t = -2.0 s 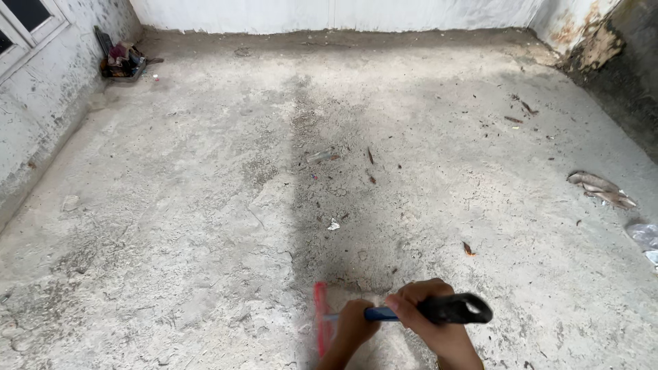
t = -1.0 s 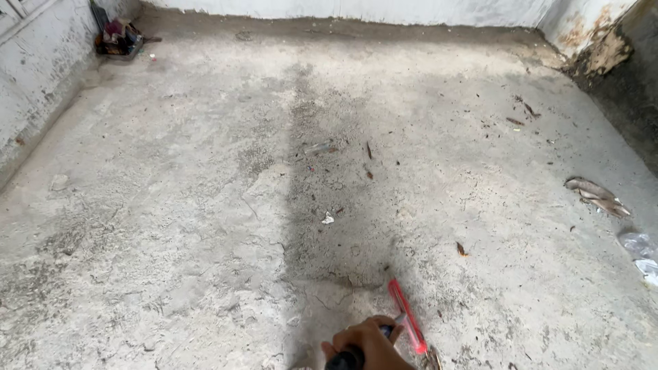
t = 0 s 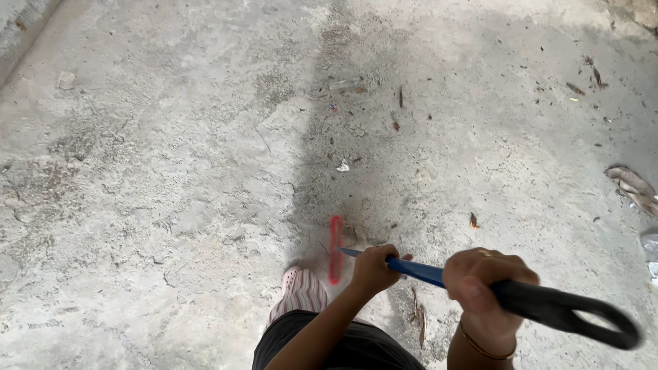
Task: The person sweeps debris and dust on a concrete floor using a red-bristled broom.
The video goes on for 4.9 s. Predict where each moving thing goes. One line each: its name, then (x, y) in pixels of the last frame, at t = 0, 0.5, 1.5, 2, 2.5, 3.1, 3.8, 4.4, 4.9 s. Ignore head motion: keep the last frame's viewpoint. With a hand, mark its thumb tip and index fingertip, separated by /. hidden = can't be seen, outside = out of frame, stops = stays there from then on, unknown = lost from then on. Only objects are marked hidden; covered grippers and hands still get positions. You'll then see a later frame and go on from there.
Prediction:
red-bristled broom with blue handle: (393, 264) (350, 244) (398, 233) (375, 244) (414, 243) (382, 244) (415, 241) (366, 232) (387, 247)
left hand: (410, 259)/(394, 267) (350, 257)/(350, 251) (406, 239)/(390, 248) (375, 263)/(373, 260) (422, 253)/(413, 257) (390, 250)/(374, 261) (425, 251)/(414, 257) (370, 237)/(360, 243) (395, 272)/(390, 270)
right hand: (458, 286)/(462, 291) (411, 225)/(421, 253) (473, 218)/(486, 251) (404, 233)/(429, 257) (416, 231)/(442, 255) (423, 232)/(446, 257) (410, 232)/(439, 254) (413, 221)/(433, 244) (344, 263)/(352, 263)

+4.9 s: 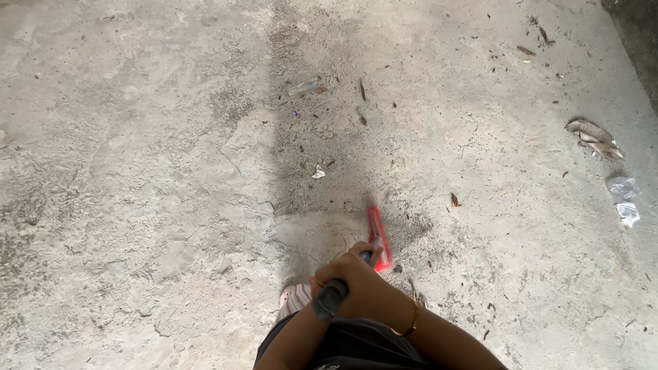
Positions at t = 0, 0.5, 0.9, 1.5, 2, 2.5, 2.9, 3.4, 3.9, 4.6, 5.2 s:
red-bristled broom with blue handle: (366, 256) (358, 256) (334, 255) (379, 253) (370, 241) (368, 219) (327, 193) (311, 205) (342, 193) (317, 209) (360, 197)
left hand: (381, 271)/(376, 269) (368, 245)/(358, 257) (334, 256)/(333, 257) (385, 247)/(384, 248) (379, 246)/(376, 243) (382, 224)/(377, 226) (347, 197)/(337, 203) (326, 216)/(326, 208) (360, 202)/(359, 198) (329, 221)/(333, 214) (378, 210)/(376, 204)
right hand: (319, 301)/(327, 299) (405, 258)/(436, 282) (367, 249)/(391, 272) (352, 254)/(379, 265) (371, 252)/(404, 256) (372, 236)/(387, 223) (400, 169)/(405, 191) (311, 182)/(321, 198) (328, 187)/(353, 198) (339, 178)/(352, 202) (360, 177)/(371, 194)

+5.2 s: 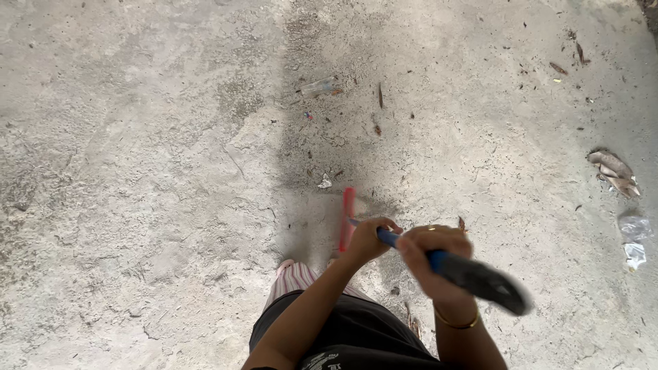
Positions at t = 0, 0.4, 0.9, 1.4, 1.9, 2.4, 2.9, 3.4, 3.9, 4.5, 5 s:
red-bristled broom with blue handle: (385, 235) (306, 233) (354, 241) (385, 235) (334, 235) (389, 247) (382, 234) (365, 238) (385, 241) (374, 224) (375, 209)
small white paper scrap: (325, 182) (325, 182) (325, 182) (325, 182) (325, 182) (325, 182) (325, 182) (339, 183) stops
left hand: (397, 239)/(394, 231) (310, 228)/(312, 218) (364, 238)/(366, 233) (393, 231)/(385, 237) (332, 237)/(338, 232) (394, 250)/(398, 242) (385, 232)/(374, 243) (365, 243)/(368, 240) (389, 240)/(389, 238) (382, 223)/(378, 224) (385, 203)/(370, 213)
right hand: (400, 239)/(410, 261) (371, 214)/(382, 241) (351, 254)/(376, 276) (401, 246)/(423, 265) (387, 227)/(400, 256) (365, 249)/(386, 267) (449, 232)/(475, 263) (367, 250)/(384, 266) (366, 247)/(389, 266) (380, 218)/(408, 235) (459, 200)/(455, 206)

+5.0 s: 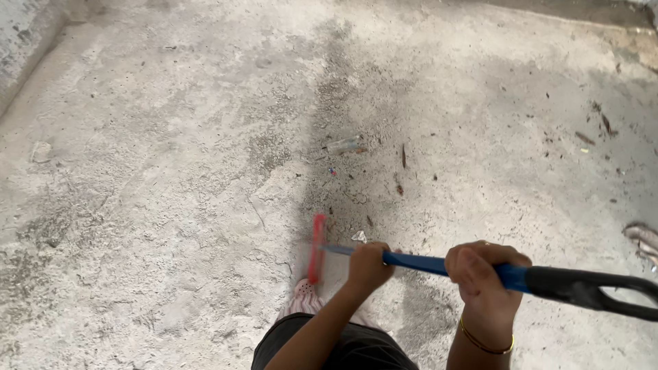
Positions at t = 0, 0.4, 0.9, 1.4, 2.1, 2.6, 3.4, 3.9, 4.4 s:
red-bristled broom with blue handle: (391, 258) (337, 261) (390, 270) (396, 254) (372, 262) (398, 265) (372, 265) (397, 264) (374, 253)
small white paper scrap: (359, 236) (359, 236) (372, 233) (406, 246) (447, 261) stops
left hand: (399, 253)/(385, 261) (334, 268)/(335, 263) (395, 281)/(397, 281) (398, 259)/(390, 265) (374, 272)/(379, 269) (407, 267)/(402, 267) (373, 270)/(379, 266) (403, 273)/(406, 268) (372, 259)/(366, 263)
right hand: (467, 256)/(464, 261) (397, 254)/(403, 282) (387, 267)/(396, 281) (433, 251)/(448, 278) (367, 261)/(380, 274) (375, 268)/(399, 280) (399, 255)/(404, 275) (374, 267)/(394, 287) (430, 234)/(442, 263)

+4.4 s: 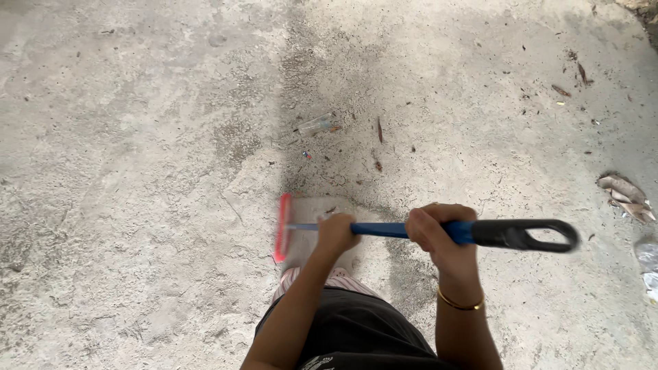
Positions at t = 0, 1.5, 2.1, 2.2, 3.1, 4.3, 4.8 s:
red-bristled broom with blue handle: (358, 228) (342, 221) (357, 235) (369, 223) (388, 213) (368, 208) (378, 194)
left hand: (357, 230)/(352, 234) (338, 225)/(335, 228) (367, 236)/(370, 234) (370, 238)/(374, 236) (387, 221)/(383, 219) (375, 218)/(376, 215) (386, 194)/(372, 205)
right hand: (416, 212)/(430, 243) (409, 206)/(426, 234) (337, 244)/(349, 239) (333, 242)/(341, 238) (374, 206)/(387, 222) (354, 207)/(366, 207) (413, 186)/(426, 208)

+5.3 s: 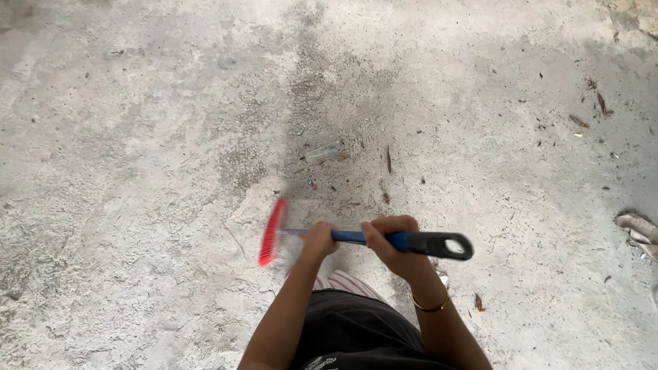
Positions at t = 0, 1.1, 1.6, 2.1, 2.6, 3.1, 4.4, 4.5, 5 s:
red-bristled broom with blue handle: (338, 235) (354, 229) (364, 234) (386, 232) (357, 218) (363, 230) (342, 220) (349, 227) (365, 222)
left hand: (334, 240)/(337, 237) (353, 232)/(350, 237) (368, 241)/(367, 236) (393, 234)/(392, 228) (356, 225)/(351, 225) (364, 239)/(363, 236) (337, 230)/(338, 227) (346, 231)/(347, 228) (372, 237)/(373, 235)
right hand: (367, 226)/(382, 250) (415, 211)/(429, 239) (362, 240)/(376, 251) (345, 250)/(365, 262) (420, 198)/(441, 227) (366, 232)/(380, 250) (357, 207)/(369, 227) (346, 215)/(353, 230) (317, 250)/(314, 241)

